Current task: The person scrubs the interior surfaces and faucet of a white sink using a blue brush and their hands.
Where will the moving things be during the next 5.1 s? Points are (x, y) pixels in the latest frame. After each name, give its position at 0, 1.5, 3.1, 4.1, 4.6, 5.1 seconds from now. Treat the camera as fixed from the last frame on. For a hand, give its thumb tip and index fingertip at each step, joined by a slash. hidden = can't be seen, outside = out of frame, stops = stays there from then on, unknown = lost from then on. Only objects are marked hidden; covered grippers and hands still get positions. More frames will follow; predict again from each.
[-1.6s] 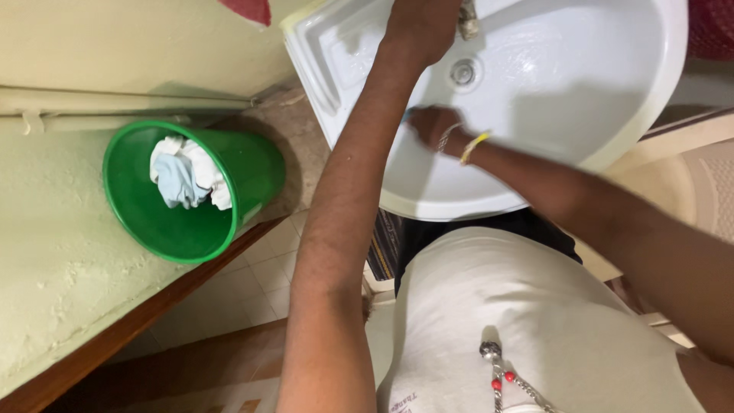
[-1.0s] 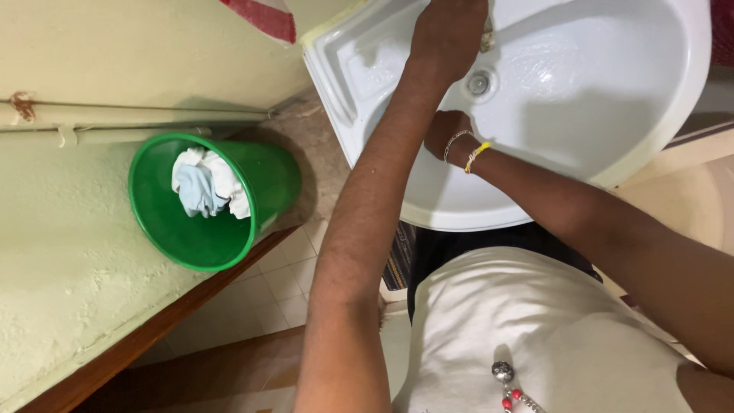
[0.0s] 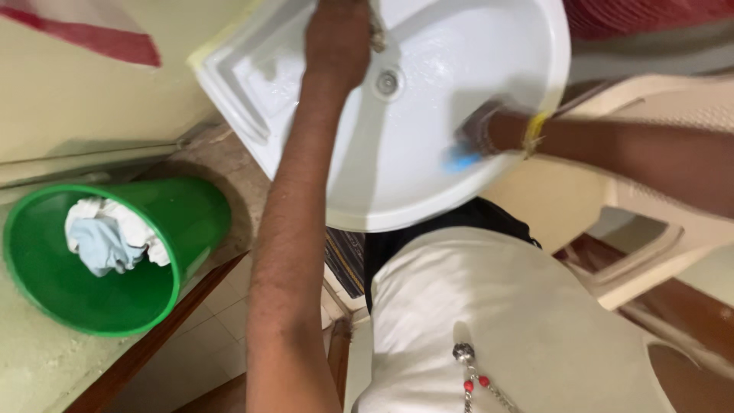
blue scrubbing brush: (461, 161) (394, 67) hidden (388, 81) (392, 136) (354, 155)
right hand: (461, 148)/(485, 146) (419, 83)/(421, 84) (357, 114)/(355, 110) (415, 83)/(417, 84) (418, 122)/(423, 120) (377, 158)/(373, 156)

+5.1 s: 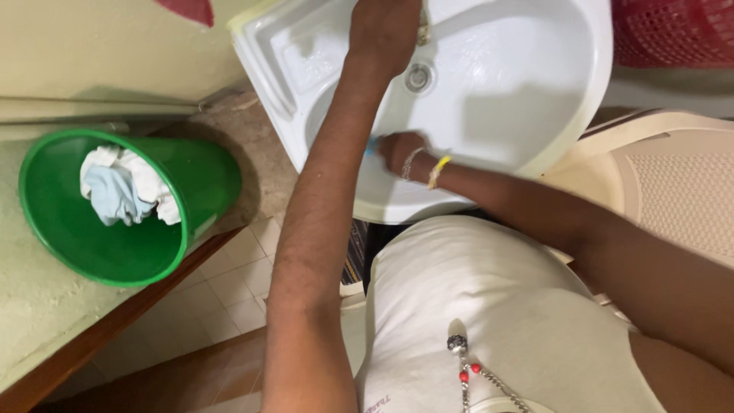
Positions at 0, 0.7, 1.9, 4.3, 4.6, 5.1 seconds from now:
blue scrubbing brush: (372, 146) (365, 169) (409, 87) (359, 150) (399, 182) (428, 142)
right hand: (394, 152)/(389, 150) (400, 176)/(396, 174) (431, 94)/(432, 94) (375, 154)/(374, 151) (427, 170)/(436, 166) (446, 156)/(448, 156)

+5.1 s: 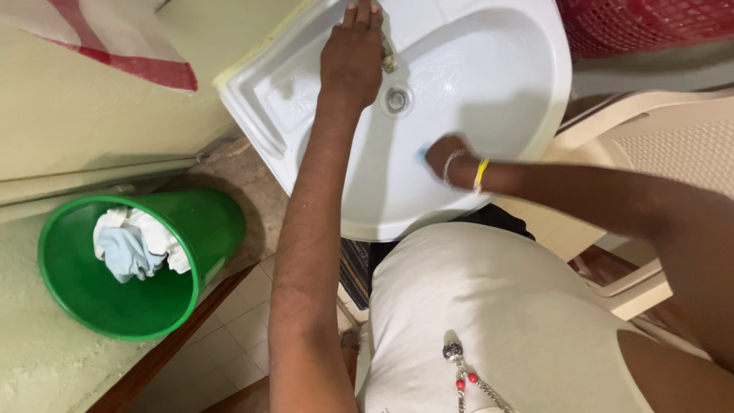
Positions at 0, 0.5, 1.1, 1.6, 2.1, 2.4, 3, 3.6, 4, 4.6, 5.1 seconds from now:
blue scrubbing brush: (423, 154) (475, 59) (430, 64) (416, 72) (467, 51) (405, 73) (399, 73) (380, 93) (381, 90) (383, 85) (385, 82)
left hand: (367, 52)/(372, 3) (367, 54)/(371, 4) (364, 60)/(377, 18) (365, 59)/(376, 17) (364, 52)/(375, 6) (362, 53)/(371, 4) (370, 66)/(373, 9) (358, 57)/(376, 15) (359, 57)/(380, 16) (363, 53)/(381, 13) (365, 56)/(374, 12)
right hand: (443, 164)/(445, 163) (485, 81)/(489, 84) (454, 77)/(456, 76) (438, 88)/(439, 86) (479, 70)/(483, 70) (410, 83)/(413, 91) (393, 83)/(397, 90) (367, 112)/(374, 112) (344, 123)/(352, 123) (357, 116)/(370, 113) (385, 89)/(397, 99)

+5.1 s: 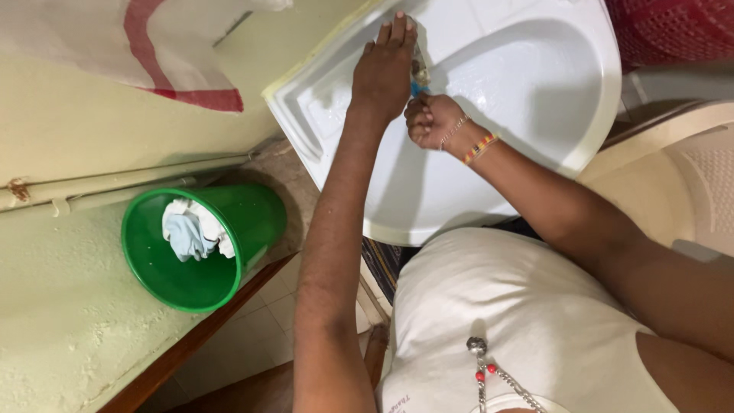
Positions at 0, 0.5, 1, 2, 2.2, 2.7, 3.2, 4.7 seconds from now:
blue scrubbing brush: (417, 88) (416, 88) (415, 88) (430, 80) (412, 93) (488, 52) (458, 62) (530, 19)
left hand: (397, 66)/(408, 23) (394, 65)/(406, 17) (395, 69)/(401, 24) (387, 73)/(401, 21) (392, 70)/(401, 26) (389, 72)/(401, 25) (388, 71)/(400, 26) (380, 71)/(395, 25)
right hand: (418, 95)/(429, 106) (400, 124)/(400, 125) (417, 104)/(417, 115) (425, 88)/(432, 98) (401, 112)/(404, 115) (463, 68)/(460, 84) (438, 75)/(447, 87) (530, 26)/(540, 31)

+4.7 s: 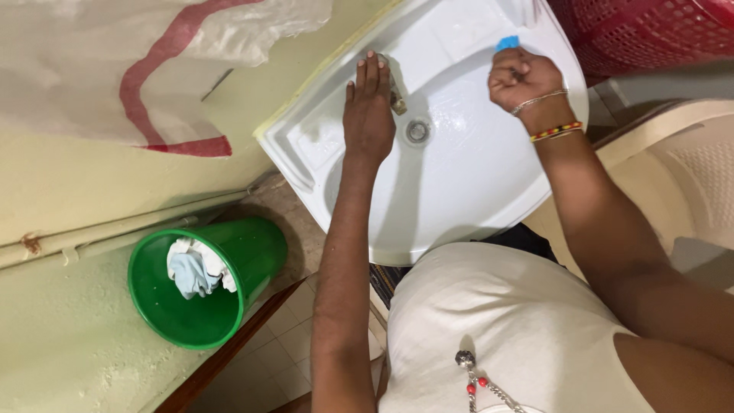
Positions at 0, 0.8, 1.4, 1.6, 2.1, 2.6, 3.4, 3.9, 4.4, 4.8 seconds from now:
blue scrubbing brush: (507, 45) (513, 55) (514, 45) (511, 144) (536, 66) (472, 213) (460, 223) (386, 237) (423, 134) (417, 129)
left hand: (371, 104)/(381, 62) (370, 105)/(380, 59) (379, 101)/(388, 55) (381, 97)/(387, 54) (383, 98)/(388, 57) (379, 103)/(387, 55) (380, 107)/(393, 101) (382, 104)/(388, 75) (381, 106)/(386, 64) (375, 108)/(387, 63)
right hand: (509, 51)/(518, 55) (524, 61)/(524, 75) (526, 68)/(529, 63) (523, 137)/(528, 133) (554, 91)/(555, 88) (509, 214)/(478, 213) (466, 210)/(503, 204) (408, 231)/(414, 231) (451, 135)/(449, 136) (438, 136)/(440, 136)

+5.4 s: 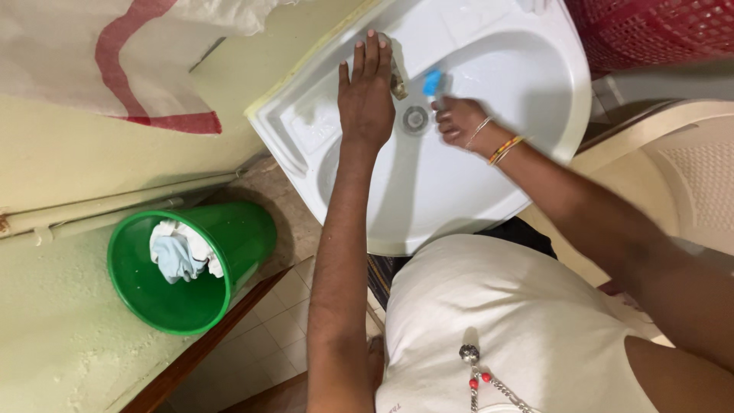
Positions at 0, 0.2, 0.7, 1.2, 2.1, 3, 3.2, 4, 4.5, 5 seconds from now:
blue scrubbing brush: (432, 83) (398, 102) (399, 98) (446, 70) (424, 86) (483, 50) (435, 75) outside outside outside
left hand: (372, 87)/(380, 40) (369, 88)/(379, 39) (385, 69)/(399, 39) (379, 73)/(394, 30) (383, 75)/(390, 32) (368, 84)/(382, 36) (373, 82)/(383, 33) (380, 86)/(382, 33) (384, 82)/(382, 30) (389, 83)/(380, 35)
right hand: (440, 101)/(438, 108) (401, 118)/(408, 120) (382, 121)/(393, 126) (432, 88)/(436, 97) (411, 97)/(421, 108) (459, 67)/(467, 77) (454, 92)/(456, 104) outside/(527, 3) (497, 2)/(498, 3) (487, 27)/(488, 29)

